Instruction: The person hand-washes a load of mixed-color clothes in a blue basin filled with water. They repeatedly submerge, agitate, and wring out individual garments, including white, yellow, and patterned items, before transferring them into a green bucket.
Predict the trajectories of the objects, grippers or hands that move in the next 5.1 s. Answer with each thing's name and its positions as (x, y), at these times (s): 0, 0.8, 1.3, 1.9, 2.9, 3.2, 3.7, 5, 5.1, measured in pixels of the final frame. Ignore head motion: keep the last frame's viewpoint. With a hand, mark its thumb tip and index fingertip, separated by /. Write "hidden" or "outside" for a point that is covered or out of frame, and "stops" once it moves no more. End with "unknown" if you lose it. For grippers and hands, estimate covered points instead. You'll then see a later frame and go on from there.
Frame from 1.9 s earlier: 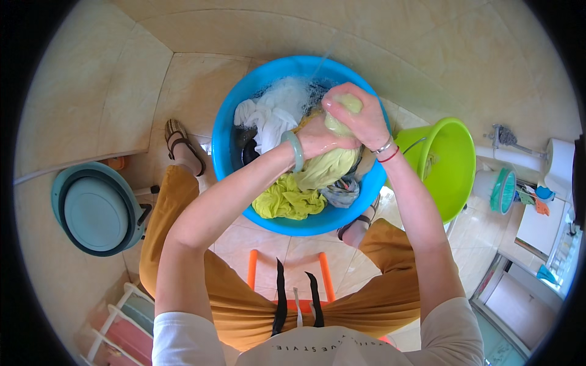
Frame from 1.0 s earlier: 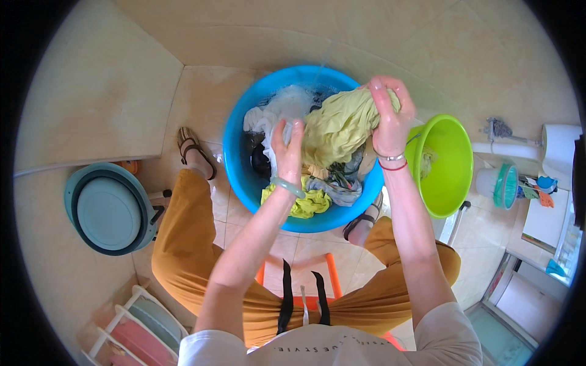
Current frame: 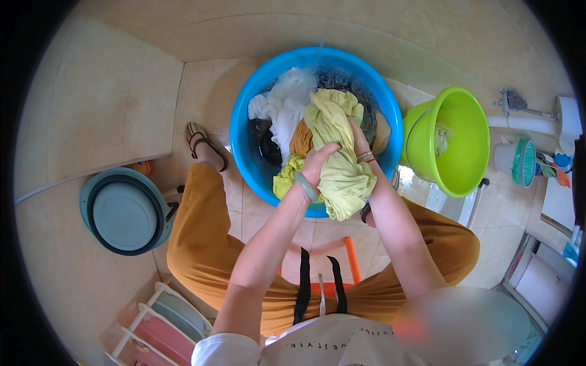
pale yellow-green garment: (339, 151) (333, 161) (334, 158) (335, 159) (334, 155) (332, 159) (330, 158) (340, 149) (337, 147)
left hand: (334, 143)/(344, 146) (330, 127)/(337, 125) (319, 121)/(342, 123) (328, 128)/(336, 136) (327, 117)/(344, 122) (328, 126)/(330, 130) (322, 125)/(327, 129) (276, 116)/(302, 114) (274, 120)/(301, 116)
right hand: (344, 113)/(329, 112) (333, 127)/(329, 108) (361, 110)/(350, 94) (333, 115)/(338, 107) (347, 115)/(333, 90) (326, 116)/(320, 107) (328, 107)/(326, 115) (362, 107)/(346, 112) (361, 108)/(346, 112)

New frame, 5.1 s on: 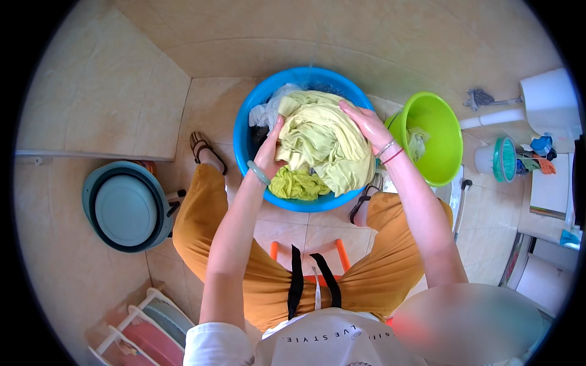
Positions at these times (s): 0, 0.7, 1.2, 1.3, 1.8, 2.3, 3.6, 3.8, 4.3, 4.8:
pale yellow-green garment: (326, 137) (321, 132) (344, 127) (371, 120) (443, 138) (423, 146) hidden hidden hidden hidden
white garment: (266, 110) (266, 110) (266, 110) (266, 110) (266, 110) (266, 110) (287, 113) (293, 113) (297, 111) (276, 114)
mustard-orange garment: (301, 131) (301, 131) (301, 131) (301, 131) (301, 131) (301, 131) (301, 131) (301, 131) (306, 130) (319, 115)
gray-green patterned garment: (349, 172) (349, 172) (349, 172) (349, 172) (349, 172) (349, 172) (349, 172) (349, 172) (349, 172) (341, 154)
left hand: (277, 116)/(297, 118) (292, 127)/(303, 118) (326, 116)/(326, 104) (356, 108)/(350, 96) (441, 116)/(431, 109) (422, 103)/(414, 107) (288, 132)/(282, 115) (292, 130)/(289, 115) (281, 130)/(289, 116) (311, 127)/(313, 108)
right hand: (343, 104)/(333, 111) (340, 129)/(328, 119) (355, 134)/(350, 113) (384, 126)/(377, 109) (453, 132)/(448, 128) (456, 127)/(435, 126) (296, 122)/(294, 105) (303, 121)/(304, 113) (325, 134)/(322, 113) (346, 140)/(347, 135)

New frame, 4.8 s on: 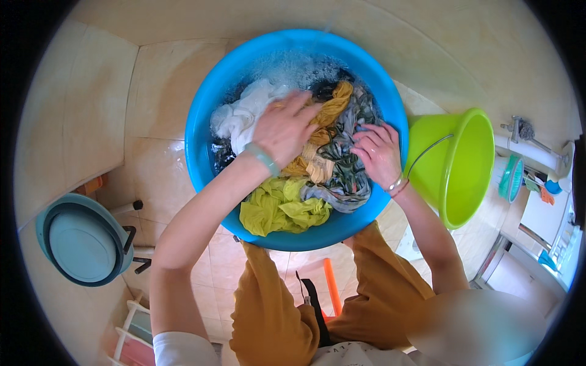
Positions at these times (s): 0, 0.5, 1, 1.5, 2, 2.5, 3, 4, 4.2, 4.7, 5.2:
bright lime-yellow garment: (282, 207) (282, 207) (285, 208) (312, 205) (332, 121) (312, 93) (306, 93) (345, 76) (321, 92) (302, 91) (291, 81)
mustard-orange garment: (325, 114) (322, 119) (285, 146) stops
gray-green patterned garment: (346, 167) (333, 174) (327, 185) (337, 176) stops
left hand: (308, 127)/(314, 98) (299, 152)/(306, 116) (281, 207)/(277, 179) (298, 218)/(319, 195) (279, 120)/(294, 75) (306, 109)/(315, 85) (293, 97)/(283, 80) (292, 82)/(283, 70) (275, 86)/(275, 75) (290, 103)/(290, 86) (277, 69)/(273, 73)
right hand: (357, 151)/(361, 145) (325, 216)/(329, 207) (348, 179)/(349, 167) (319, 166)/(302, 152) (394, 129)/(387, 105) (320, 114)/(326, 84) (308, 104)/(314, 93) (455, 72)/(440, 38) (380, 90)/(380, 61) (308, 106)/(308, 87) (309, 86)/(313, 75)

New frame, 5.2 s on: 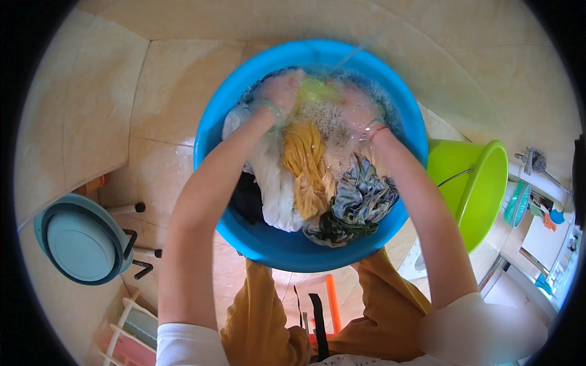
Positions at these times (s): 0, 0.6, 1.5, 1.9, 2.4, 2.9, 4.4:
bright lime-yellow garment: (315, 93) (417, 84) (327, 103) (327, 106) (322, 102) (415, 109) (346, 104)
left hand: (303, 81)/(297, 84) (337, 10)/(333, 22) (317, 116)/(314, 98) (321, 102)/(315, 87) (312, 101)/(307, 90) (417, 59)/(386, 40) (315, 132)/(320, 117)
right hand: (335, 103)/(339, 90) (556, 128)/(552, 102) (339, 127)/(336, 108) (331, 112)/(334, 99) (327, 107)/(333, 93) (509, 103)/(478, 73) (338, 140)/(339, 126)

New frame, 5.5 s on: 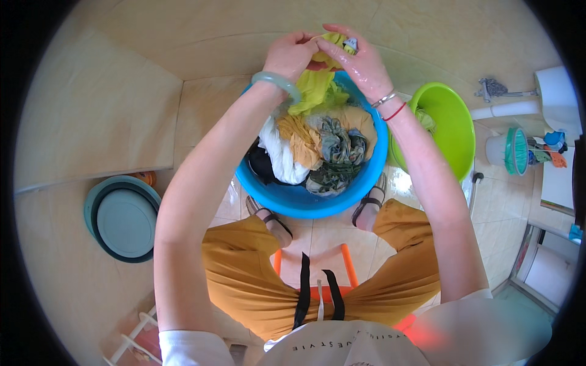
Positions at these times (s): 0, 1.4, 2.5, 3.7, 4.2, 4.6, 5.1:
bright lime-yellow garment: (319, 81) (349, 107) (330, 124) (335, 110) (332, 115) (320, 153) (315, 142)
left hand: (321, 40)/(320, 39) (319, 130)/(329, 128) (312, 127)/(328, 114) (349, 145)/(335, 129) (346, 153)/(321, 138) (325, 117)/(336, 124) (308, 106)/(329, 111)
right hand: (326, 45)/(329, 34) (396, 63)/(397, 48) (332, 138)/(312, 132) (315, 107)/(319, 108) (314, 123)/(327, 123) (328, 117)/(348, 133) (346, 85)/(328, 103)

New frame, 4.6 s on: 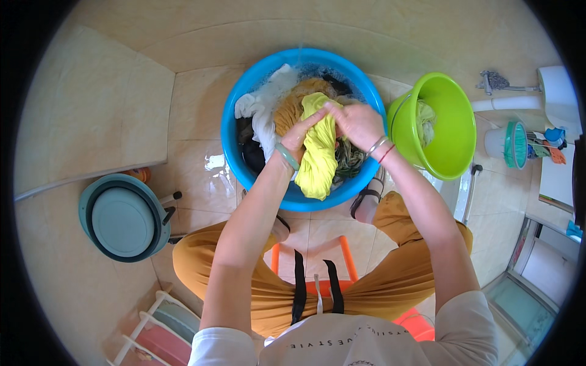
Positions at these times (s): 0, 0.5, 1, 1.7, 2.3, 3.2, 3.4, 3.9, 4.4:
bright lime-yellow garment: (318, 146) (312, 135) (330, 135) (340, 136) (342, 135) (337, 144) (336, 137) (337, 145) (341, 145)
left hand: (322, 110)/(334, 116) (305, 98)/(326, 104) (312, 105)/(334, 106) (343, 110)/(352, 110) (366, 119)/(364, 100) (351, 121)/(340, 111) (346, 120)/(344, 113) (345, 119)/(360, 122) (363, 120)/(362, 104)
right hand: (326, 109)/(346, 126) (344, 76)/(325, 95) (338, 103)/(334, 99) (353, 107)/(344, 89) (330, 97)/(324, 84) (311, 103)/(322, 98) (320, 78)/(311, 77) (332, 89)/(317, 86) (313, 88)/(308, 92)

